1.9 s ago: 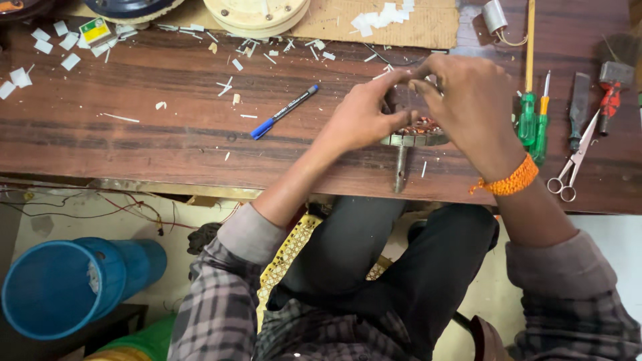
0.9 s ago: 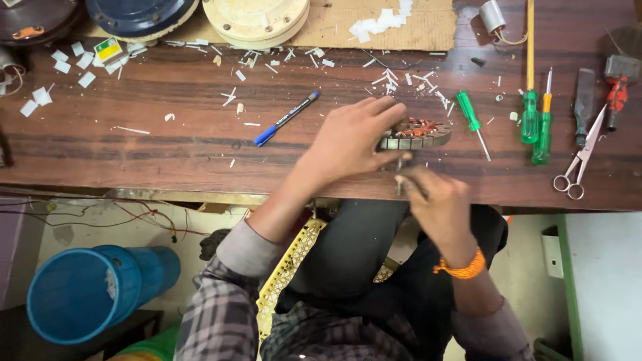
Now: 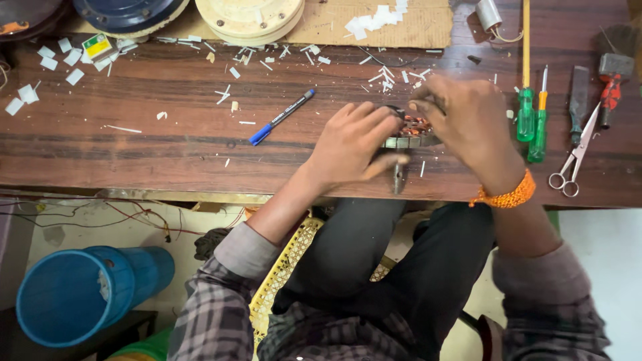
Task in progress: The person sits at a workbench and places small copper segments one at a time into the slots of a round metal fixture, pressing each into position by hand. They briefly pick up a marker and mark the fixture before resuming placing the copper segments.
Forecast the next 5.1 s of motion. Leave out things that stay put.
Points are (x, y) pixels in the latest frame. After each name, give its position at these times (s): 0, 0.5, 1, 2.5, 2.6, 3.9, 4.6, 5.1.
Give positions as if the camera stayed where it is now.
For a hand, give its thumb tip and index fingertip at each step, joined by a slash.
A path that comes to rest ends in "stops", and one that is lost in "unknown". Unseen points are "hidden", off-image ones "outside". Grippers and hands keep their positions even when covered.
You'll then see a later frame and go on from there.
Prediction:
round metal stator with copper windings and shaft: (408, 133) (404, 134) (404, 131) (412, 135) (412, 140) (407, 162) (410, 157) (413, 150)
thin copper wire: hidden hidden hidden (425, 162) (422, 161) (429, 198) hidden hidden
left hand: (402, 155)/(390, 127) (406, 121)/(413, 109) (392, 124)/(410, 111) (405, 152)/(398, 125) (402, 154)/(397, 130) (393, 190)/(394, 158) (407, 179)/(400, 149) (408, 138)/(404, 113)
right hand: (411, 102)/(420, 96) (399, 125)/(416, 113) (398, 155)/(408, 143) (437, 169)/(444, 164) (436, 167)/(441, 161) (438, 201)/(445, 196) (437, 152)/(440, 144) (411, 118)/(434, 111)

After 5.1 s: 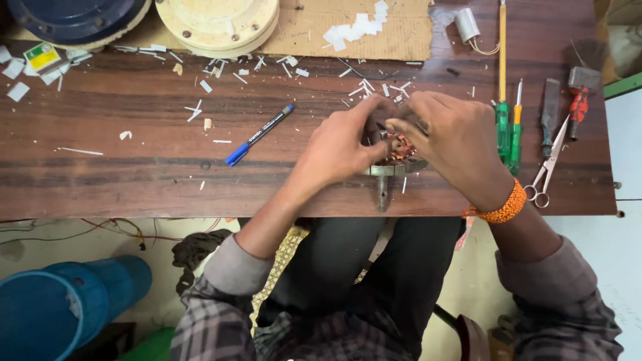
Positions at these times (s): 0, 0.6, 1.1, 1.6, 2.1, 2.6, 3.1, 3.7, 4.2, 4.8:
round metal stator with copper windings and shaft: (393, 156) (391, 147) (383, 145) (383, 143) (385, 144) (380, 145) (381, 141) (374, 137) (374, 141) (386, 139)
left hand: (388, 145)/(384, 119) (381, 145)/(387, 136) (379, 175)/(369, 134) (367, 160)/(371, 138) (389, 165)/(374, 136) (376, 132)/(390, 121) (366, 150)/(371, 127) (362, 151)/(369, 128) (363, 154)/(368, 131) (392, 126)/(381, 96)
right hand: (391, 125)/(413, 118) (389, 177)/(391, 171) (376, 185)/(374, 180) (413, 172)/(418, 165) (394, 117)/(403, 110) (385, 141)/(397, 130) (362, 181)/(362, 175) (387, 150)/(394, 145) (394, 142)/(403, 140) (386, 110)/(405, 100)

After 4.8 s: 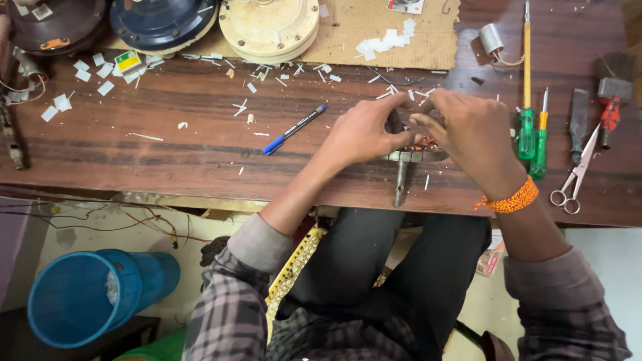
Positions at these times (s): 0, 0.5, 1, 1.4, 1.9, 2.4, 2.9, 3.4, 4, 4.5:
round metal stator with copper windings and shaft: (412, 148) (407, 144) (407, 143) (403, 143) (401, 140) (410, 141) (409, 142) (411, 142) (409, 141) (397, 138)
thin copper wire: hidden (397, 158) (403, 164) (407, 168) hidden hidden hidden hidden hidden hidden
left hand: (418, 135)/(408, 108) (387, 139)/(400, 131) (395, 151)/(391, 131) (387, 158)/(397, 133) (393, 155)/(398, 127) (397, 156)/(400, 128) (397, 156)/(399, 127) (399, 156)/(399, 128) (402, 134)/(392, 112) (389, 130)/(403, 122)
right hand: (413, 121)/(432, 111) (400, 166)/(406, 158) (388, 184)/(388, 181) (423, 180)/(425, 174) (419, 130)/(421, 126) (431, 127)/(427, 118) (423, 125)/(417, 116) (424, 124)/(423, 116) (401, 101)/(406, 92) (397, 146)/(408, 138)

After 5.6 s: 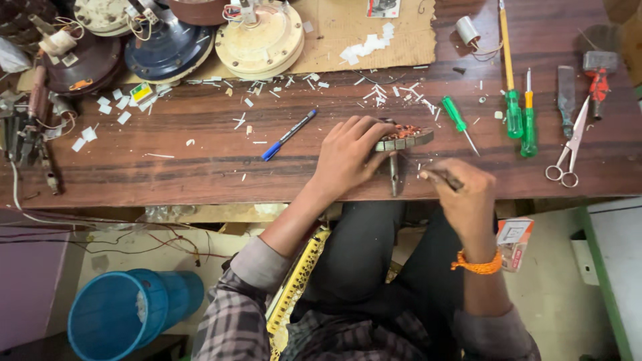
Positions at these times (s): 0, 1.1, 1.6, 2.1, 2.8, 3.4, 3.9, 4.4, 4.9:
left hand: (391, 154)/(392, 129) (404, 124)/(393, 111) (390, 136)/(400, 126) (389, 136)/(396, 127) (390, 154)/(391, 130) (398, 125)/(385, 116) (387, 138)/(396, 128) stops
right hand: (427, 172)/(430, 167) (404, 109)/(415, 100) (394, 158)/(401, 148) (386, 185)/(393, 182) (422, 151)/(421, 143) (404, 115)/(407, 107) (393, 149)/(401, 139) (417, 136)/(420, 133) (400, 164)/(398, 155)

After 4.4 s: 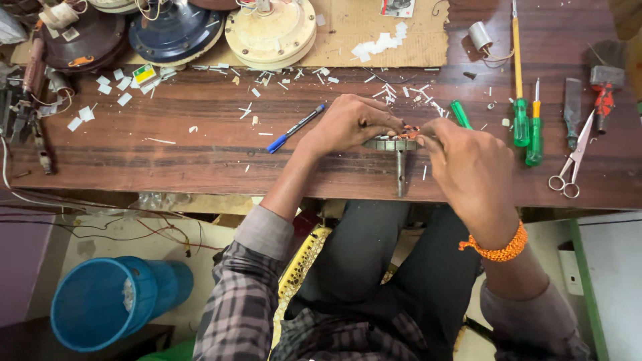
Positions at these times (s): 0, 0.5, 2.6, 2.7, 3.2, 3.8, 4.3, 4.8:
left hand: (392, 134)/(402, 127) (388, 135)/(401, 128) (278, 93)/(301, 87) (265, 96)/(294, 91) (303, 90)/(323, 92) (302, 66)/(303, 77) (295, 54)/(298, 62) (294, 89)/(310, 100)
right hand: (422, 138)/(425, 135) (403, 164)/(402, 156) (397, 331)/(390, 297) (457, 315)/(442, 278) (472, 270)/(458, 258) (474, 248)/(476, 248) (498, 252)/(502, 252) (551, 308)/(565, 305)

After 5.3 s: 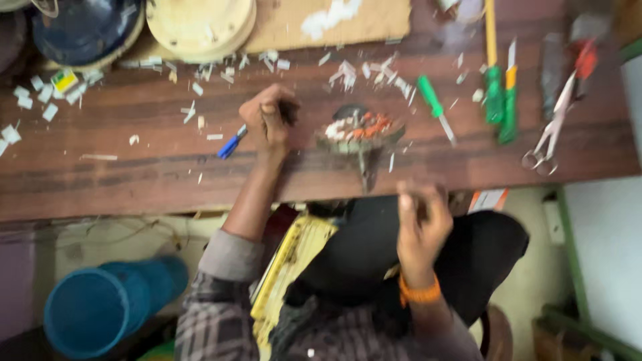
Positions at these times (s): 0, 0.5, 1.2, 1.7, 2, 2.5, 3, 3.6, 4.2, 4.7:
round metal stator with copper windings and shaft: (360, 132) (360, 132) (366, 133) (374, 134) (375, 133) (378, 131) (365, 135) (370, 129) stops
left hand: (263, 99)/(293, 105) (339, 165)/(325, 127) (355, 154)/(357, 126) (370, 151)/(372, 128) (373, 149)/(373, 124) (380, 121)/(370, 71) (357, 125)/(366, 122) (362, 125)/(373, 114) (373, 154)/(371, 109) (366, 144)/(368, 117)
right hand: (407, 195)/(406, 189) (352, 166)/(382, 161) (374, 171)/(373, 158) (408, 149)/(414, 146) (410, 111)/(419, 112) (379, 83)/(392, 72) (383, 137)/(388, 126) (374, 163)/(373, 156) (389, 172)/(382, 166) (393, 139)/(399, 134)

